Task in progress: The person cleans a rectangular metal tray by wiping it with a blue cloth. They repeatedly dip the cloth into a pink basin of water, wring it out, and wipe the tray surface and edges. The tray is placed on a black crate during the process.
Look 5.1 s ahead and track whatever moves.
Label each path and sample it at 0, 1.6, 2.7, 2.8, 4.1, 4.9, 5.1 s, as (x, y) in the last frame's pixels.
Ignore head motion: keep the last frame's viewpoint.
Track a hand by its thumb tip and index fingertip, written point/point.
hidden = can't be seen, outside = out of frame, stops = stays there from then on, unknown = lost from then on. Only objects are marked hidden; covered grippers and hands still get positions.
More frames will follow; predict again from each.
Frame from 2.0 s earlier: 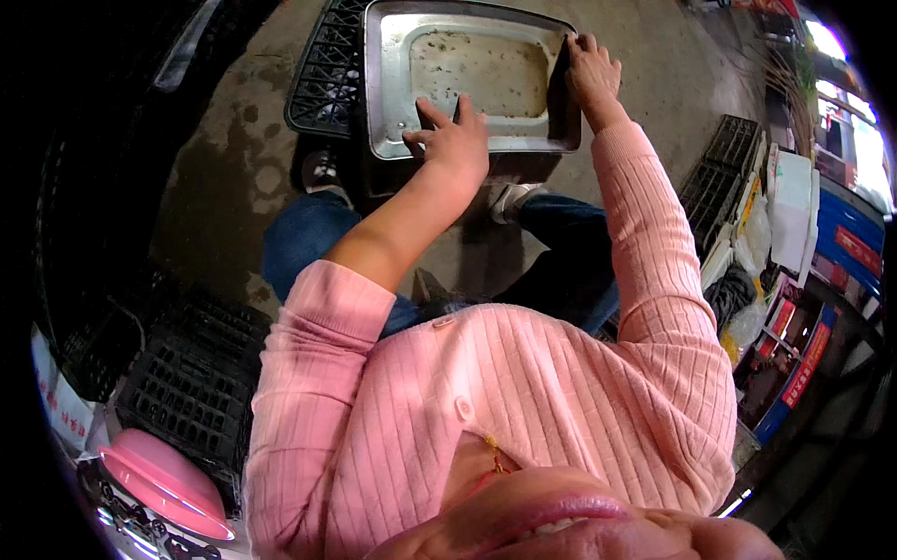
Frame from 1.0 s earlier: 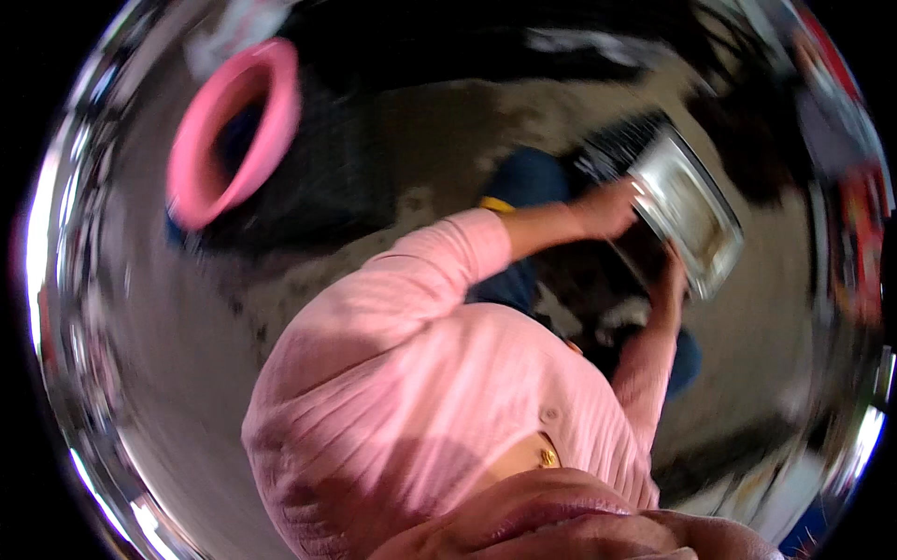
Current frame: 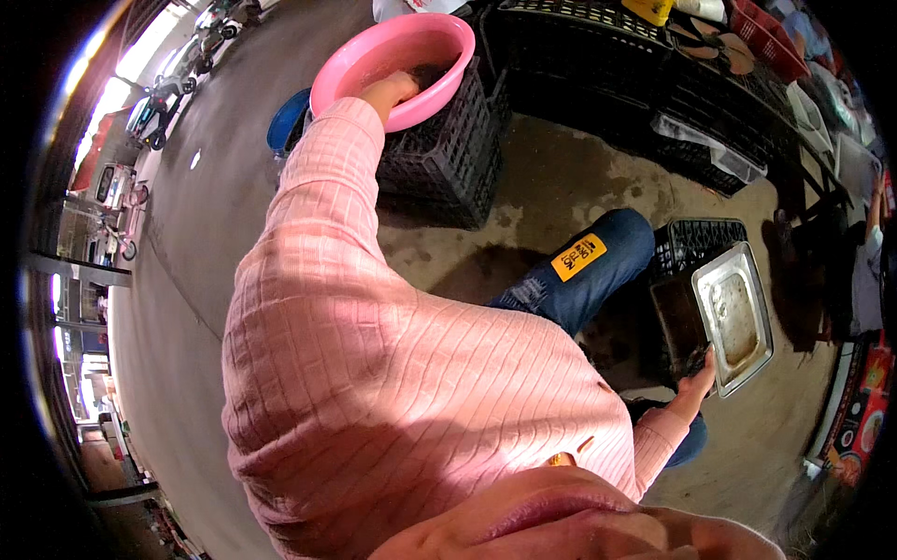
blue cloth: (425, 76) hidden (396, 44) (395, 41) (382, 22) (384, 46) (389, 55)
steel wool scrubber: (694, 363) (711, 352) (719, 321) stops
left hand: (413, 89)/(412, 86) (415, 89)/(414, 72) (371, 24)/(374, 22) (365, 24)/(370, 21) (380, 59)/(401, 63) (383, 39)/(411, 48) (398, 57)/(410, 63)
right hand: (709, 349)/(705, 339) (729, 343)/(723, 338) (525, 65)/(531, 40) (482, 60)/(493, 28) (391, 13)/outside (392, 16)/(395, 21) (377, 42)/(385, 38)

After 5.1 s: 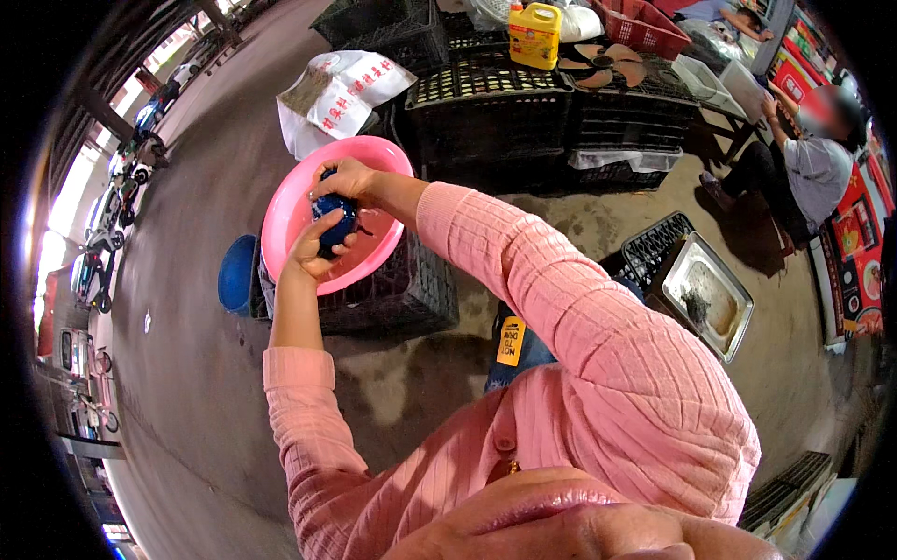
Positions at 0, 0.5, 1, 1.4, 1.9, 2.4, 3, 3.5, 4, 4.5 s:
blue cloth: (334, 217) (336, 211) (332, 208) (335, 212) (320, 191) (338, 211) (330, 208) (333, 197) (335, 208) (344, 204)
left hand: (338, 213)/(349, 213) (351, 204)/(351, 202) (319, 194)/(350, 197) (358, 208)/(353, 203) (314, 193)/(349, 187) (331, 203)/(357, 200) (337, 205)/(343, 204) (310, 200)/(355, 186) (357, 213)/(357, 207) (372, 199)/(364, 192)
right hand: (308, 198)/(313, 190) (323, 193)/(330, 179) (304, 182)/(299, 176) (315, 192)/(307, 184) (322, 131)/(313, 163) (298, 186)/(293, 188) (300, 169)/(301, 178) (307, 165)/(285, 178) (309, 187)/(299, 189) (324, 178)/(320, 179)

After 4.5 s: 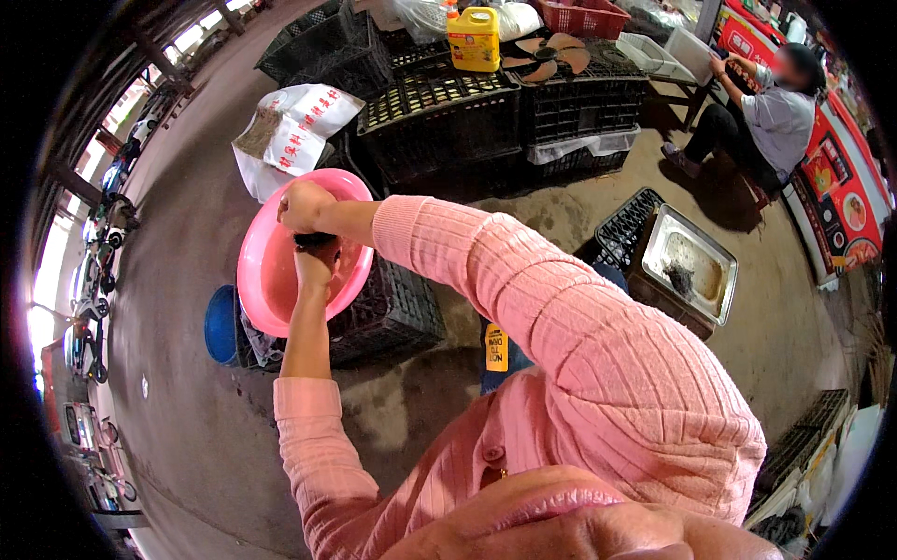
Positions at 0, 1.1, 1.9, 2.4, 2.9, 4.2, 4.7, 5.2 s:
blue cloth: (313, 239) (626, 193) (699, 271) (751, 309) (756, 317) (660, 250) (707, 291) (708, 302)
steel wool scrubber: (678, 279) (678, 279) (678, 279) (678, 279) (685, 258) (641, 230) stops
left hand: (339, 230)/(331, 224) (613, 169)/(621, 178) (660, 256)/(649, 263) (663, 271)/(663, 256) (679, 259)/(677, 240) (645, 239)/(627, 235) stops
right hand: (290, 217)/(286, 218) (642, 167)/(649, 167) (731, 245)/(724, 256) (774, 283)/(770, 294) (777, 298)/(774, 308) (661, 243)/(671, 226) (708, 281)/(726, 269) (688, 303)/(707, 307)

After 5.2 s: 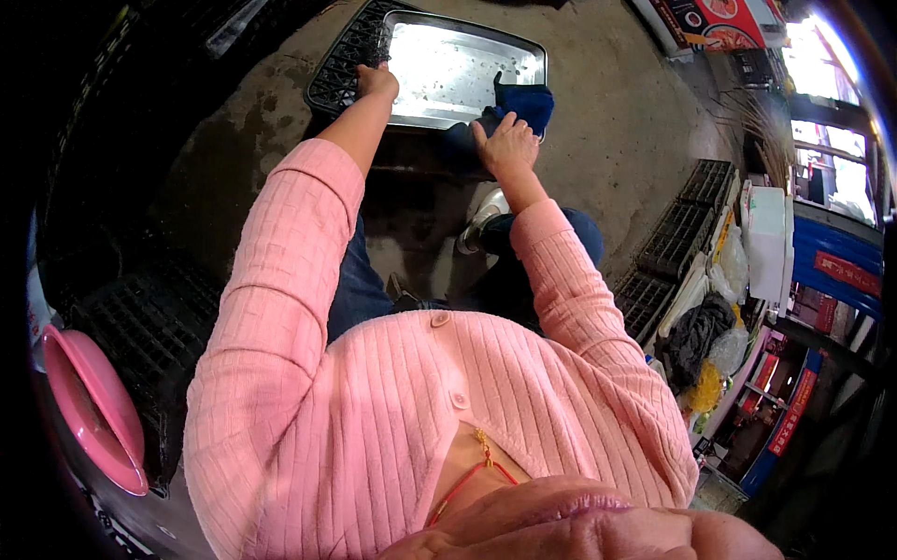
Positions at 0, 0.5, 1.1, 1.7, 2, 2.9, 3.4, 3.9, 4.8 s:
blue cloth: (510, 115) (421, 92) (482, 96) (394, 54) (405, 76) (403, 73) (498, 84) (415, 58) (517, 113)
steel wool scrubber: (367, 59) (360, 59) (364, 62) (367, 69) (355, 59) (345, 64) (362, 64) (363, 64) (369, 58)
left hand: (386, 63)/(361, 70) (381, 58)/(360, 70) (377, 61)/(364, 78) (379, 66)/(376, 81) (370, 64)/(359, 79) (366, 62)/(362, 80) (376, 64)/(362, 81) (379, 63)/(363, 80) (381, 70)/(353, 74)
right hand: (477, 126)/(511, 121) (409, 119)/(413, 103) (495, 71)/(513, 55) (395, 63)/(394, 43) (403, 100)/(403, 89) (391, 90)/(395, 62) (495, 62)/(506, 43) (391, 55)/(390, 31) (512, 124)/(514, 107)

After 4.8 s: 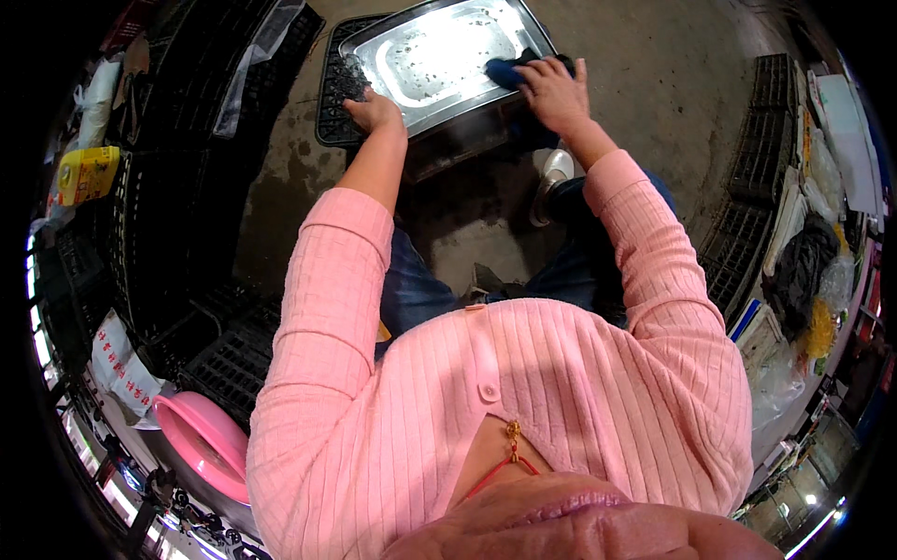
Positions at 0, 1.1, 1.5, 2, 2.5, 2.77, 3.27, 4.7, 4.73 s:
blue cloth: (524, 73) (463, 70) (408, 76) (374, 84) (427, 103) (514, 113) (508, 80) (513, 59) (509, 64)
steel wool scrubber: (352, 84) (358, 93) (352, 97) (337, 95) (339, 88) (321, 97) (331, 103) (258, 432) (279, 439)
left hand: (369, 89)/(348, 102) (366, 87)/(354, 108) (363, 86)/(355, 108) (347, 93)/(358, 101) (349, 84)/(349, 101) (336, 90)/(333, 105) (345, 121)/(341, 108) (271, 426)/(265, 428) (273, 427)/(267, 428)
right hand: (524, 86)/(519, 67) (476, 12)/(487, 5) (394, 46)/(391, 24) (391, 103)/(371, 93) (446, 108)/(442, 103) (517, 71)/(507, 73) (504, 56)/(488, 45) (513, 45)/(490, 42) (530, 33)/(496, 37)

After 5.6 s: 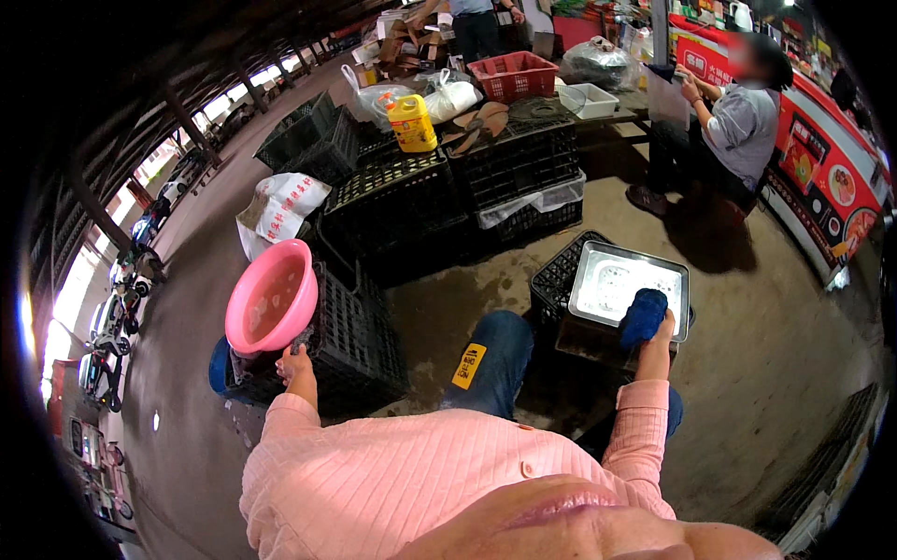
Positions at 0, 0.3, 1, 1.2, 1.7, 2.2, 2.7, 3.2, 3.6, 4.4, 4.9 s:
blue cloth: (643, 318) (637, 317) (524, 290) (440, 280) (269, 272) (286, 304) (259, 307) (262, 285) (284, 307) (267, 303) (245, 284)
left hand: (302, 348)/(291, 348) (303, 345)/(281, 349) (392, 344)/(376, 321) (428, 331)/(398, 290) (259, 274)/(263, 265) (295, 331)/(295, 312) (249, 286)/(243, 289) (200, 245)/(199, 248) (273, 322)/(271, 308) (251, 287)/(254, 280) (191, 237)/(192, 236)
right hand: (663, 306)/(650, 298) (658, 305)/(644, 296) (539, 266)/(515, 261) (448, 248)/(432, 253) (290, 245)/(288, 242) (297, 285)/(296, 286) (293, 289)/(289, 287) (263, 261)/(260, 256) (306, 295)/(300, 295) (252, 263)/(252, 261) (220, 205)/(222, 209)

